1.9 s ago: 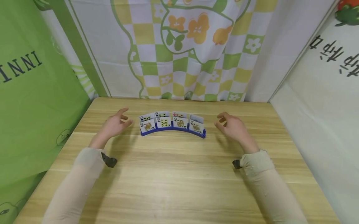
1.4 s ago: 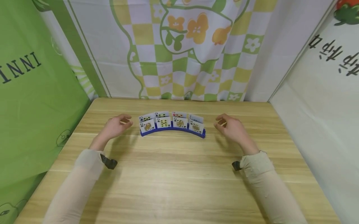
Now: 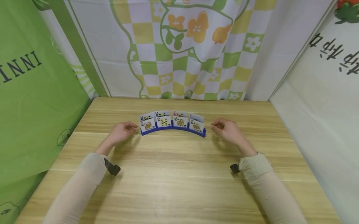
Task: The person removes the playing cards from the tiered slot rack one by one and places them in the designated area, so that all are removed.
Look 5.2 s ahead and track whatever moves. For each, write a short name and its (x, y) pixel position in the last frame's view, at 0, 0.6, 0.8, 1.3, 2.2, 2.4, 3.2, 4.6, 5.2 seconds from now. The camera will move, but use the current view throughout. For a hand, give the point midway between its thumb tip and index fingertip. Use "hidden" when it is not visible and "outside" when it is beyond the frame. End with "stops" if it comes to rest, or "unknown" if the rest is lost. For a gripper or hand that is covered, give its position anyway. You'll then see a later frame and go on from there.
king of spades playing card: (196, 127) (196, 127) (196, 127) (196, 127) (197, 126) (196, 126) (199, 126) (212, 127) (217, 124)
right hand: (213, 126) (212, 125) (210, 126) (208, 126) (206, 126) (205, 126) (209, 123) (222, 121) (227, 118)

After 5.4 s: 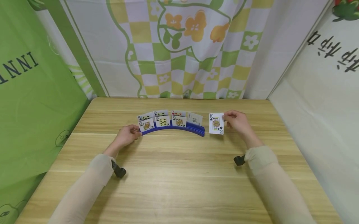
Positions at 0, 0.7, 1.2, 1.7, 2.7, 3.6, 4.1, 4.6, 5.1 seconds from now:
right hand: (225, 116) (223, 117) (225, 121) (227, 122) (226, 120) (220, 120) (215, 119) (212, 119) (209, 119)

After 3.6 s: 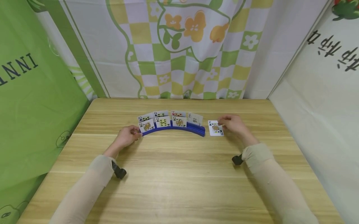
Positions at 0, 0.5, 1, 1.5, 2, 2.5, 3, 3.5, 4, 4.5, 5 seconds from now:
joker playing card: (195, 119) (195, 119) (195, 119) (195, 119) (195, 119) (195, 120) (195, 120) (195, 119) (197, 118) (201, 119) (203, 119)
right hand: (220, 120) (216, 119) (212, 119) (209, 119) (207, 118) (204, 118) (203, 117) (204, 117) (207, 113) (210, 112) (212, 112)

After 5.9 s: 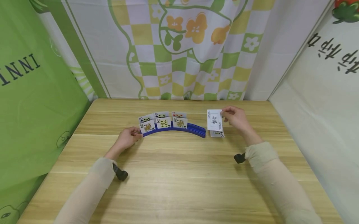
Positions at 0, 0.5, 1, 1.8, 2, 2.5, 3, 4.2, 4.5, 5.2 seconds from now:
joker playing card: (214, 120) (220, 120) (227, 122) (233, 127) (234, 128) (234, 131) stops
right hand: (223, 112) (229, 113) (235, 114) (240, 118) (240, 120) (243, 124) (243, 124) (233, 120) (231, 119) (224, 119)

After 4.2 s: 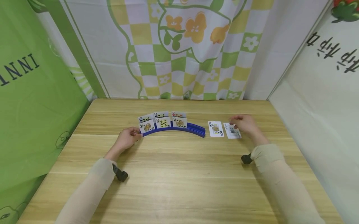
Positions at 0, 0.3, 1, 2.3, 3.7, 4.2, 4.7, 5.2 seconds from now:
right hand: (232, 120) (231, 119) (223, 119) (209, 120) (197, 121) (194, 120) (192, 120) (189, 119)

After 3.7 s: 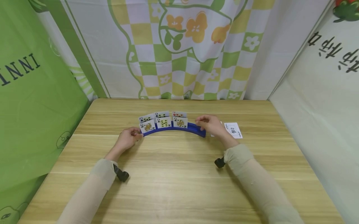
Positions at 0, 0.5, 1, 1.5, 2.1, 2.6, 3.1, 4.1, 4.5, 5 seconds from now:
queen of spades playing card: (181, 123) (181, 123) (181, 123) (180, 123) (181, 123) (183, 122) (188, 125) (202, 123) (206, 122) (215, 121)
right hand: (198, 121) (194, 120) (192, 120) (190, 119) (189, 119) (192, 117) (196, 118) (210, 114) (215, 114) (223, 112)

